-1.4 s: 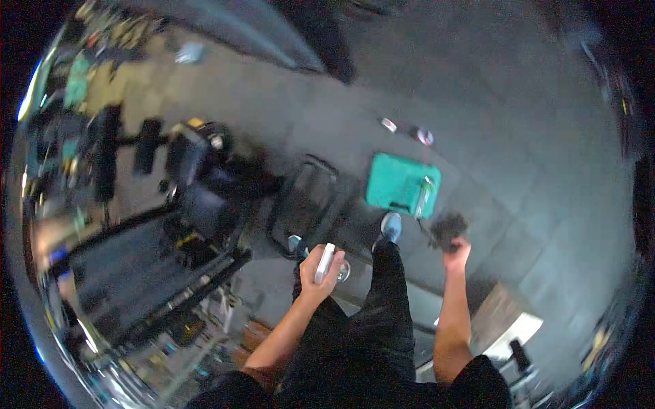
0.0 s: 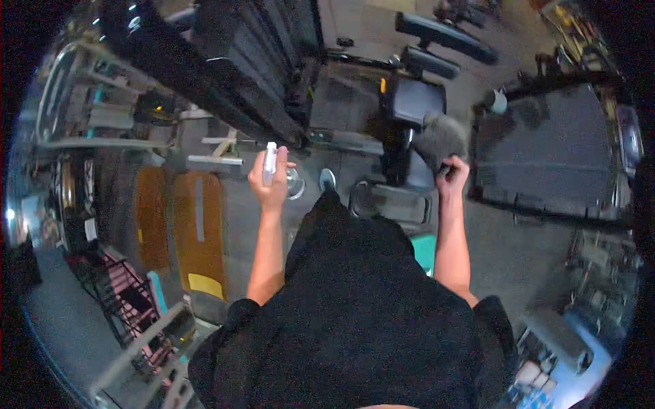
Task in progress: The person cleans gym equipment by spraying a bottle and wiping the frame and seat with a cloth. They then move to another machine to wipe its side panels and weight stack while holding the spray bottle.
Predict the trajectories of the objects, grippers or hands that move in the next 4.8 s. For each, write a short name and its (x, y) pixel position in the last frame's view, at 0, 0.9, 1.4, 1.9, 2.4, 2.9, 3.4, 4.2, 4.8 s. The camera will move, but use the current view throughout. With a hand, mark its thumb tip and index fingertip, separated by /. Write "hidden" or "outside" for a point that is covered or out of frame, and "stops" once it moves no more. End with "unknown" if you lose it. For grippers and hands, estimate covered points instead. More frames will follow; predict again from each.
clear spray bottle with white trigger: (280, 173) (275, 154) (292, 75) (278, 92) (295, 119) (303, 105) (296, 111) (285, 106) (310, 120)
dark gray cleaning cloth: (440, 140) (437, 103) outside (292, 33) (299, 62) (310, 75) (326, 86) (325, 97) (322, 97)
left hand: (284, 153)/(283, 159) (291, 137)/(288, 141) (300, 56)/(299, 64) (270, 76)/(274, 83) (286, 106)/(287, 111) (283, 92)/(284, 99) (274, 99)/(276, 105) (261, 95)/(264, 107) (296, 111)/(300, 120)
right hand: (446, 159)/(449, 162) (454, 111)/(446, 100) outside (291, 21)/(287, 23) (303, 51)/(297, 53) (313, 64)/(305, 66) (329, 77)/(322, 78) (326, 87)/(320, 88) (326, 90)/(320, 92)

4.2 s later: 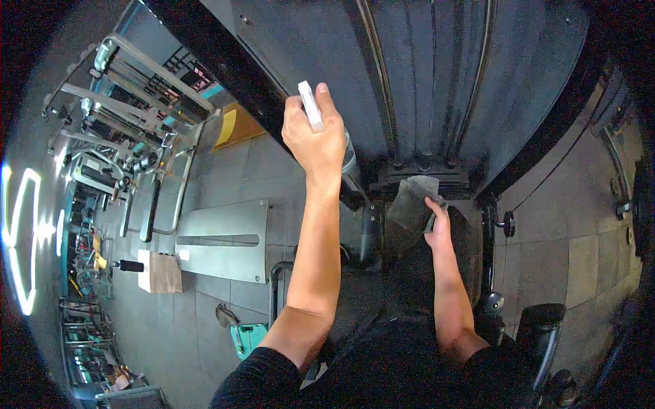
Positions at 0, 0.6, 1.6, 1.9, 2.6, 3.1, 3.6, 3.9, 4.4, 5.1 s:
clear spray bottle with white trigger: (326, 130) (349, 181) (327, 259) (333, 253) (334, 255) (331, 257) (331, 255) stops
dark gray cleaning cloth: (414, 202) (414, 199) (264, 22) (338, 135) (350, 158) (242, 2) (296, 60) (345, 141) (369, 190) (341, 136)
left hand: (322, 90)/(314, 103) (353, 158)/(347, 168) (313, 248)/(315, 244) (318, 243)/(320, 240) (322, 244)/(325, 244) (324, 245)/(327, 243) (323, 243)/(326, 241) (324, 245)/(328, 244) (326, 249)/(327, 249) (330, 244)/(328, 242)
right hand: (428, 200)/(426, 193) (423, 201)/(423, 195) (263, 36)/(259, 31) (338, 140)/(333, 137) (347, 162)/(346, 161) (245, 17)/(238, 12) (295, 77)/(286, 67) (344, 150)/(338, 150) (364, 188)/(364, 188) (339, 144)/(335, 142)

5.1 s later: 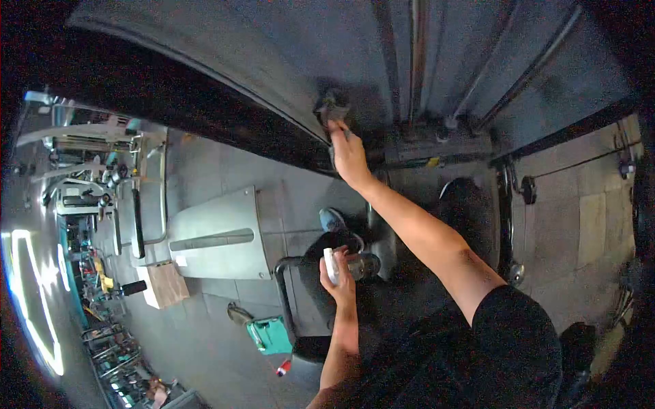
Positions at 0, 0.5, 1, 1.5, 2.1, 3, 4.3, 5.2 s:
clear spray bottle with white trigger: (349, 266) (346, 271) (351, 265) (349, 262) (349, 263) (344, 268) (350, 259) (325, 78)
dark gray cleaning cloth: (334, 110) hidden (337, 116) (371, 161) (362, 145) hidden (373, 166) (438, 189)
left hand: (340, 255)/(337, 249) (336, 254)/(340, 251) (339, 254)/(338, 248) (335, 258)/(337, 256) (337, 254)/(339, 249) (338, 251)/(341, 252) (342, 250)/(342, 248) outside/(325, 7)

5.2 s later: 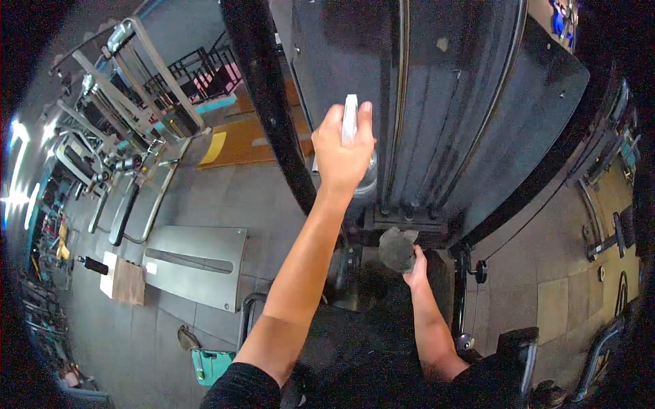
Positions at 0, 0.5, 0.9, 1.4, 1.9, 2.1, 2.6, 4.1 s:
clear spray bottle with white trigger: (356, 143) (349, 137) (357, 193) (355, 241) (323, 292) (321, 290) stops
dark gray cleaning cloth: (397, 249) (397, 251) (397, 250) (399, 249) (345, 121) (347, 119) (346, 29) (356, 160)
left hand: (367, 109)/(363, 120) (362, 99)/(350, 111) (369, 162)/(359, 170) (366, 213)/(356, 224) (324, 273)/(325, 281) (323, 272)/(323, 280) (321, 276)/(321, 284) (323, 278)/(320, 286)
right hand: (416, 245)/(405, 242) (414, 245)/(403, 243) (415, 246)/(405, 245) (417, 246)/(406, 244) (347, 134)/(354, 110) (353, 130)/(353, 105) outside (356, 178)/(353, 155)

